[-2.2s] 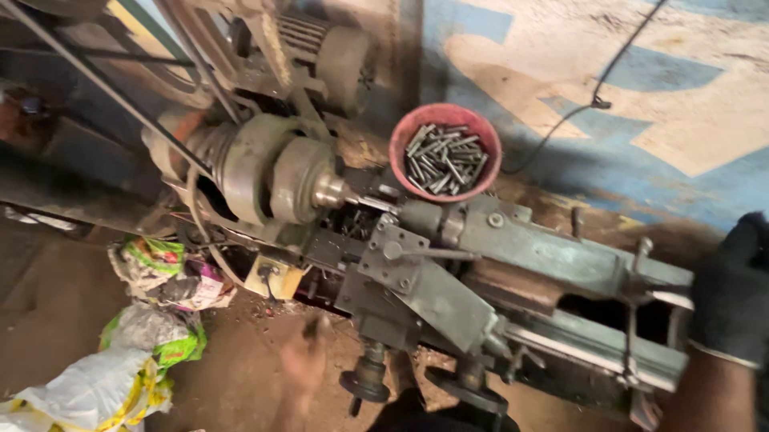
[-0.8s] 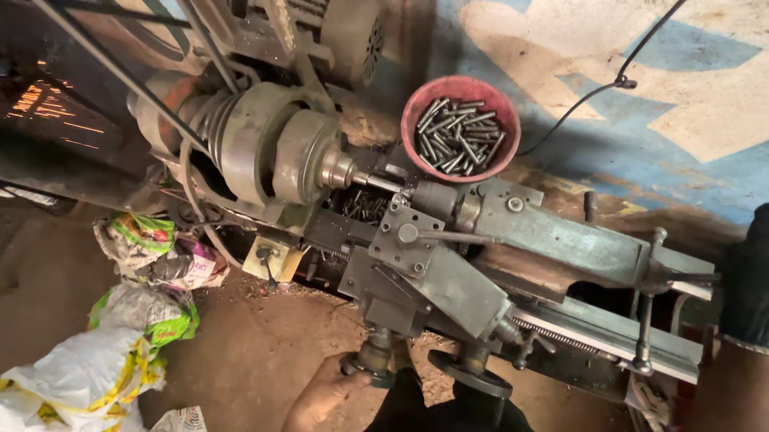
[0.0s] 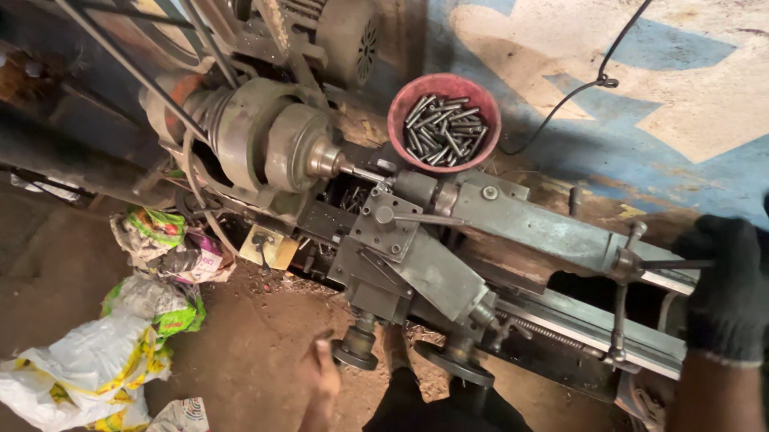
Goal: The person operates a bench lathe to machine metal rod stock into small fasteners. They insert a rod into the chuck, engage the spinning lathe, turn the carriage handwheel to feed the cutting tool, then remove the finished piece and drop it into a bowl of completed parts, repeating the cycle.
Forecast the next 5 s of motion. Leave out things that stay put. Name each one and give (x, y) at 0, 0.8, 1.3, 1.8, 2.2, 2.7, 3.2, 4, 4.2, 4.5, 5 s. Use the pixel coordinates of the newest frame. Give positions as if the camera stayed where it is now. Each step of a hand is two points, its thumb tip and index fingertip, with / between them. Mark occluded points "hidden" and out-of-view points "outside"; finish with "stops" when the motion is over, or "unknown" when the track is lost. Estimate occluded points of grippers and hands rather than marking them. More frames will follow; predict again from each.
short steel rod: hidden hidden hidden (411, 121) (377, 176) (377, 177) (368, 174) stops
left hand: (335, 337)/(327, 322) (291, 278)/(281, 275) (459, 142)/(449, 138) (417, 137)/(418, 120) (362, 176)/(367, 172) (356, 178)/(363, 178) (345, 208)/(343, 192) (384, 354)/(378, 347) (348, 351)/(357, 334) (343, 347)/(355, 345) (378, 367)/(325, 332)
right hand: (725, 226)/(717, 217) (684, 224)/(741, 207) (623, 256)/(637, 222) (605, 274)/(622, 250) (610, 275)/(624, 255) (632, 301)/(627, 286) (729, 284)/(735, 267) (727, 196)/(715, 204) (723, 200)/(716, 209) (721, 199)/(710, 208) (719, 198)/(714, 203)

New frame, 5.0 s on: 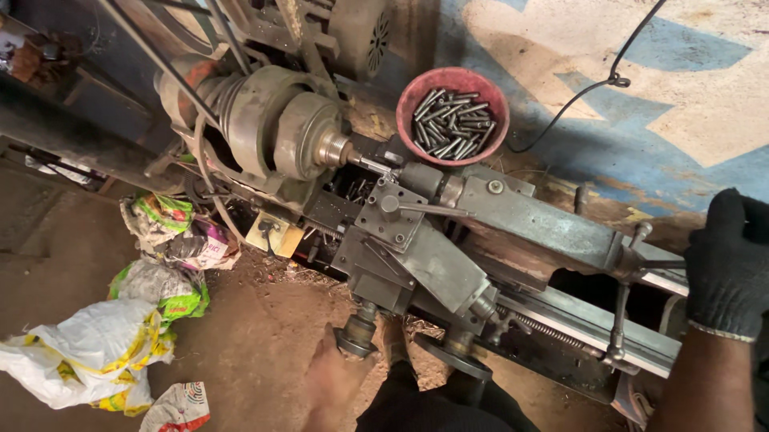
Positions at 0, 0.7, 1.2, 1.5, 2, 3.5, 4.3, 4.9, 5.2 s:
left hand: (378, 356)/(326, 320) (324, 341)/(334, 337) (284, 279)/(276, 280) (412, 153)/(412, 141) (433, 136)/(433, 134) (366, 169)/(370, 168) (344, 198)/(342, 184) (374, 352)/(369, 355) (339, 340)/(348, 323)
right hand: (724, 201)/(720, 206) (604, 296)/(616, 297) (706, 214)/(736, 196) (625, 256)/(629, 221) (608, 267)/(620, 236) (604, 265)/(622, 248) (718, 299)/(744, 274) (733, 206)/(732, 213) (732, 202)/(729, 207)

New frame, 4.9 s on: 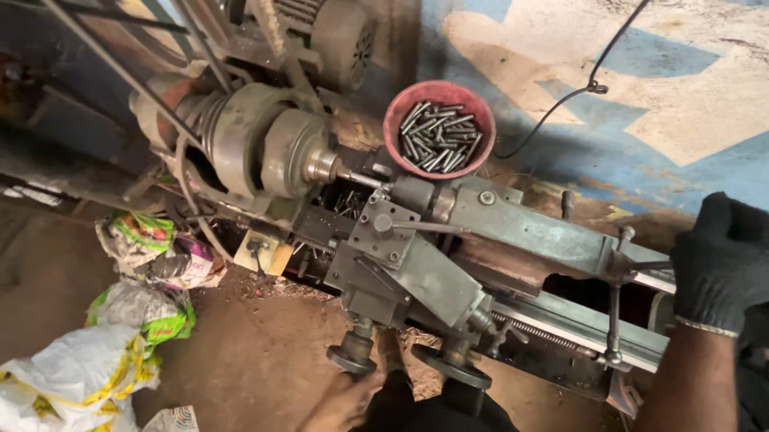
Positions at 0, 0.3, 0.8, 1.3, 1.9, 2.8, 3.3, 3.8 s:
left hand: (372, 367)/(367, 371) (335, 358)/(344, 340) (362, 367)/(346, 350) (343, 343)/(336, 344) (297, 333)/(316, 343) (420, 140)/(417, 140) (370, 174)/(380, 167) (347, 185)/(363, 183)
right hand: (712, 209)/(712, 214) (712, 204)/(709, 209) (713, 204)/(712, 210) (708, 225)/(727, 208) (591, 244)/(635, 235) (640, 248)/(665, 212) (626, 243)/(649, 211) (647, 240)/(663, 208)

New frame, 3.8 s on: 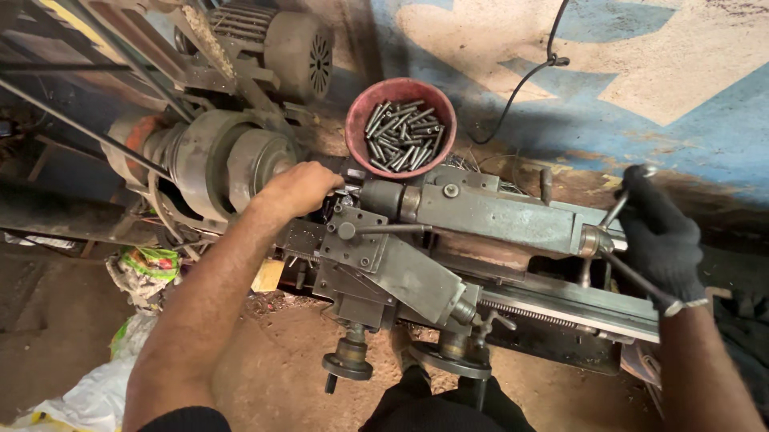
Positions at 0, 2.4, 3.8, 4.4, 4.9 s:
left hand: (320, 195)/(336, 191) (379, 357)/(366, 342) (379, 365)/(321, 350) (309, 361)/(339, 346) (294, 345)/(294, 330)

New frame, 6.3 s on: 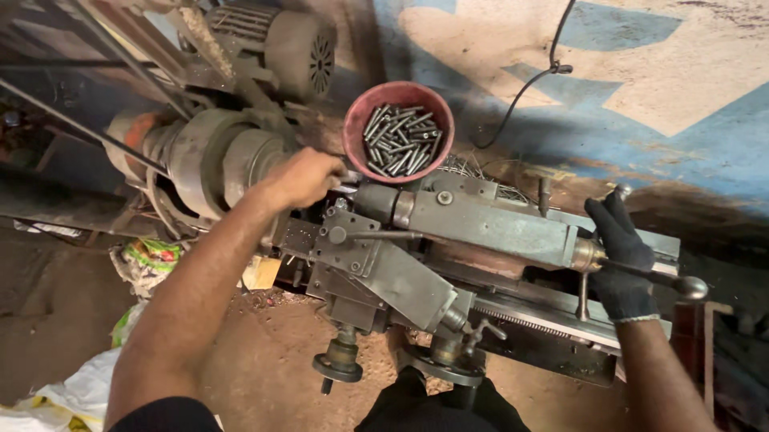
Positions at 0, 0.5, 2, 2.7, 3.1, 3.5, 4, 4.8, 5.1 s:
left hand: (337, 180)/(343, 173) (317, 194)/(324, 191) (361, 363)/(350, 343) (348, 375)/(342, 361) (364, 378)/(312, 350) (364, 368)/(309, 349) (294, 352)/(296, 338) (404, 158)/(396, 141) (419, 155)/(408, 144)
right hand: (579, 241)/(591, 203) (586, 251)/(598, 235) (679, 199)/(681, 193) (678, 201)/(678, 194) (675, 202)/(674, 196) (670, 207)/(674, 189) (570, 283)/(583, 281) (581, 240)/(608, 193) (577, 239)/(602, 198)

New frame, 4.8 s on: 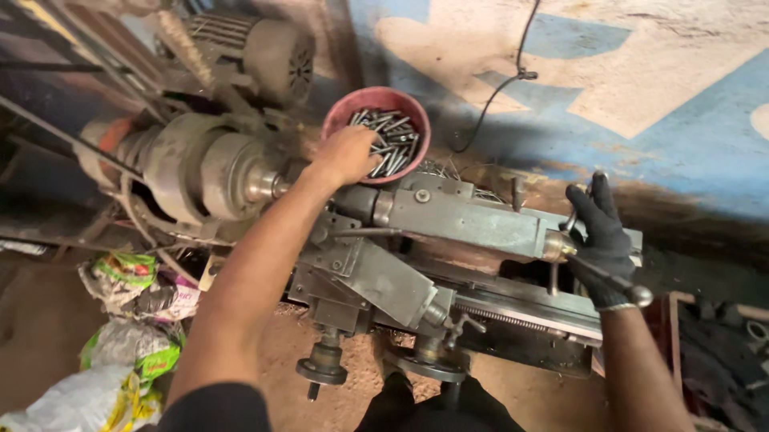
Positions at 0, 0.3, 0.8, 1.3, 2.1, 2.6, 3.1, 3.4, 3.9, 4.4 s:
short steel rod: hidden hidden (311, 164) (321, 193) (313, 193) stops
left hand: (382, 162)/(373, 145) (397, 159)/(386, 148) (313, 169)/(318, 158) (290, 201)/(303, 196) (276, 254)/(271, 243) (336, 376)/(329, 367) (309, 369)/(320, 357) (327, 379)/(327, 366) (354, 381)/(294, 356) (294, 363)/(302, 365)
right hand: (552, 235)/(573, 189) (547, 234)/(568, 194) (546, 237)/(561, 202) (546, 243)/(558, 207) (641, 247)/(637, 239) (636, 189)/(633, 199) (640, 185)/(631, 198) (642, 189)/(632, 201) (646, 184)/(636, 198) (565, 276)/(574, 279)

